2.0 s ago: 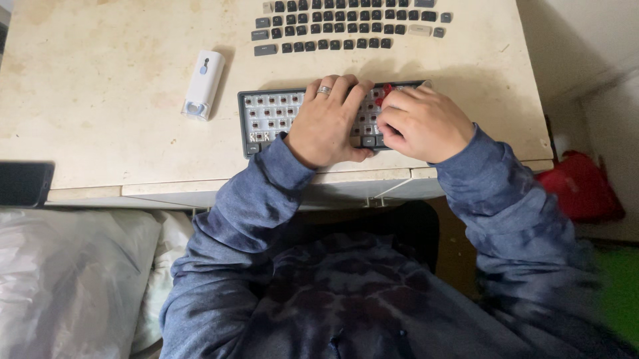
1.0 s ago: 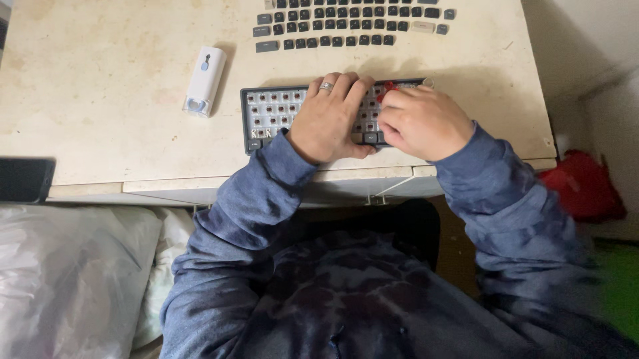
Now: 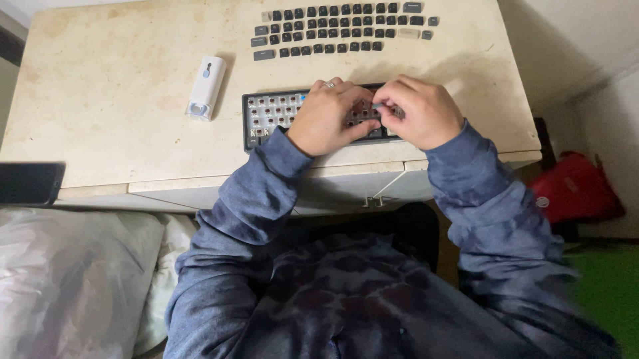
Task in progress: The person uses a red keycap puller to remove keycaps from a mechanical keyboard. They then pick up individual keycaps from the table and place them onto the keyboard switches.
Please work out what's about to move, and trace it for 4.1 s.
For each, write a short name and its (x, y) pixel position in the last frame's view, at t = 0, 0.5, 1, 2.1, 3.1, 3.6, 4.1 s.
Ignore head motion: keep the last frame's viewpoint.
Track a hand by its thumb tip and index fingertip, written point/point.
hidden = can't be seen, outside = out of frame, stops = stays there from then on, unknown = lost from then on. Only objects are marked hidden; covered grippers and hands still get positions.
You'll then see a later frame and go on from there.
red keycap puller: (380, 92) (380, 92) (380, 92) (380, 92) (385, 98) (390, 86) (405, 91)
small gray keycap: (377, 106) (369, 104) (370, 106) (391, 43) stops
left hand: (372, 127)/(367, 101) (361, 115)/(371, 96) (368, 107)/(373, 71) (378, 146)/(360, 85) (377, 151)/(363, 86) (370, 126)/(365, 104) (382, 126)/(385, 109)
right hand: (380, 108)/(382, 100) (381, 111)/(381, 99) (377, 111)/(368, 96) (390, 50)/(394, 38) (390, 108)/(387, 91) (393, 98)/(396, 88) (401, 108)/(402, 98)

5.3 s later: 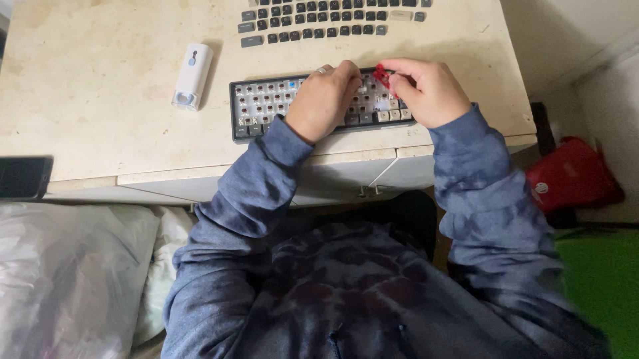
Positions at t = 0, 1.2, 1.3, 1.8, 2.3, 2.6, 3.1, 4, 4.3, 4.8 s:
red keycap puller: (382, 76) (367, 72) stops
wide gray keycap: hidden (376, 88) (374, 80) (363, 87) stops
left hand: (359, 81)/(353, 76) (369, 99)/(368, 83) (368, 92)/(366, 74) (361, 97)/(358, 83) stops
right hand: (396, 79)/(386, 65) (378, 100)/(378, 54) (376, 102)/(377, 59) (386, 107)/(383, 98) (388, 103)/(385, 98) (392, 101)/(388, 96) (391, 105)/(390, 102) (393, 106)/(401, 102) (392, 105)/(400, 103) (391, 111)/(399, 107)

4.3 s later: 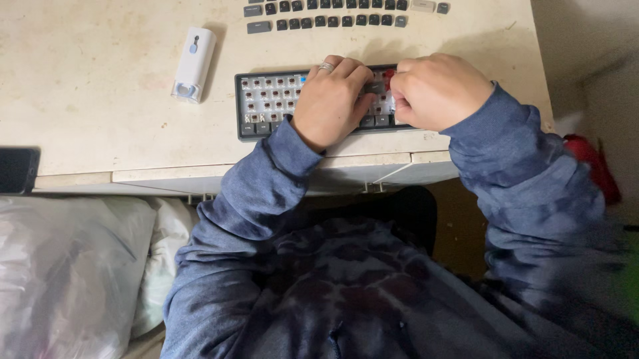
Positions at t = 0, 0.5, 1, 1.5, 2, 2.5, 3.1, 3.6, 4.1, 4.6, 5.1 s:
red keycap puller: (389, 78) (389, 78) (389, 78) (389, 78) (389, 78) (389, 78) (389, 78) (398, 87) (411, 85) (426, 103) (438, 111)
wide gray keycap: (374, 87) (375, 88) (374, 89) (374, 89) (374, 88) (407, 45) (413, 25) (409, 30) stops
left hand: (370, 99)/(368, 79) (370, 100)/(368, 80) (368, 100)/(366, 80) (368, 99)/(366, 81) (371, 98)/(370, 80) (371, 97)/(370, 58) (373, 100)/(369, 75) (380, 115)/(375, 94) (380, 103)/(377, 90) (395, 115)/(399, 104) (396, 112)/(398, 103)
right hand: (404, 106)/(412, 104) (402, 112)/(411, 109) (403, 109)/(411, 109) (403, 112)/(411, 110) (397, 99)/(401, 96) (415, 52)/(415, 42) (426, 26)/(423, 24) (409, 89)/(406, 70) (408, 95)/(405, 62) (415, 102)/(421, 67) (411, 102)/(421, 80)

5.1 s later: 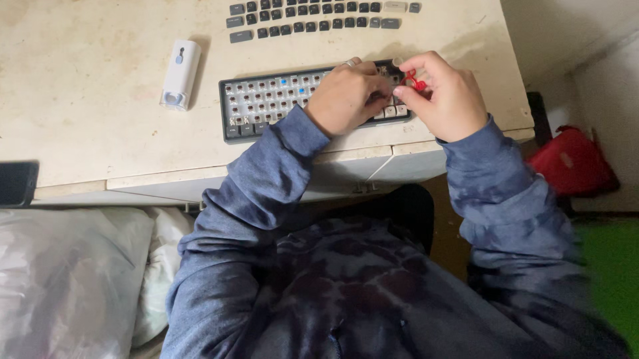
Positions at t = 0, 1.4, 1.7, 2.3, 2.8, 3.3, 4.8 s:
red keycap puller: (415, 82) (403, 82) (356, 92) (338, 88) (390, 74) (396, 82) (395, 105)
left hand: (384, 103)/(386, 94) (387, 112)/(386, 94) (388, 111)/(382, 95) (382, 100)/(379, 86) (379, 82)/(384, 78) (390, 98)/(383, 86) (381, 126)/(375, 94)
right hand: (398, 91)/(405, 70) (397, 96)/(401, 70) (393, 101)/(395, 88) (362, 99)/(353, 90) (407, 79)/(409, 68) (398, 97)/(397, 90) (410, 110)/(420, 101)

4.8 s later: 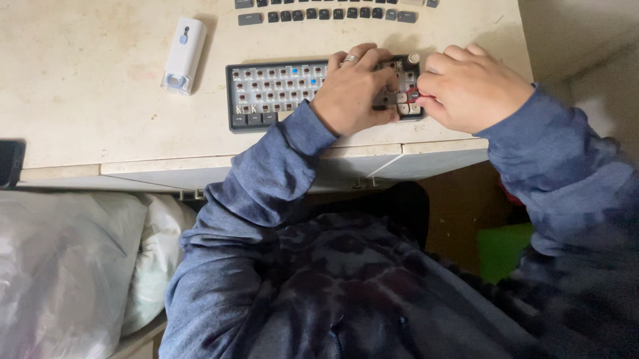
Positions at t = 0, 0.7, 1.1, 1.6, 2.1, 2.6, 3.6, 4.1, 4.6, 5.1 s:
red keycap puller: (417, 97) (415, 95) (416, 93) (416, 91) (400, 96) (410, 96) (405, 61) (397, 72) stops
cream keycap: (401, 98) (401, 98) (401, 98) (401, 98) (401, 98) (401, 101) (379, 60) (388, 57) (392, 55) (428, 15)
left hand: (391, 120)/(387, 87) (394, 122)/(388, 82) (393, 124)/(387, 83) (394, 123)/(387, 81) (393, 123)/(390, 72) (393, 125)/(389, 77) (377, 66)/(373, 53) (386, 65)/(385, 49) (390, 76)/(380, 34) (407, 117)/(384, 59)
right hand: (422, 105)/(433, 96) (420, 106)/(434, 102) (411, 104)/(428, 97) (410, 104)/(428, 94) (407, 101)/(420, 98) (408, 106)/(420, 99) (403, 73)/(414, 66) (397, 72)/(401, 52) (402, 58)/(401, 49) (436, 15)/(432, 11)

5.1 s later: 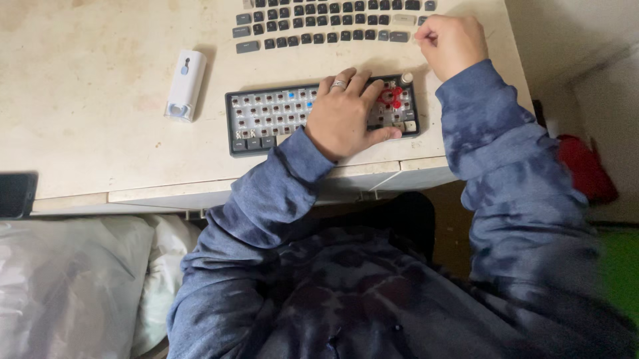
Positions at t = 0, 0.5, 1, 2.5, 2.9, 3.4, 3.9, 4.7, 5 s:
red keycap puller: (390, 97) (390, 97) (390, 97) (414, 116) (409, 114) (421, 114) (425, 99) (386, 98) (391, 98)
small dark gray keycap: (408, 115) (408, 115) (408, 115) (408, 115) (408, 115) (408, 115) (406, 103) (368, 93) (369, 94)
left hand: (400, 138)/(375, 83) (389, 156)/(375, 79) (368, 97)/(370, 87) (394, 139)/(392, 117) (394, 140)/(395, 119) (394, 141)/(394, 121) (394, 140)/(391, 113) (364, 103)/(370, 89) (375, 104)/(376, 86)
right hand: (423, 38)/(420, 35) (423, 38)/(420, 39) (411, 57)/(407, 58) (421, 125)/(433, 119) (414, 124)/(419, 114) (413, 124)/(430, 118) (419, 109)/(421, 96) (389, 109)/(393, 99) (386, 107)/(396, 96)

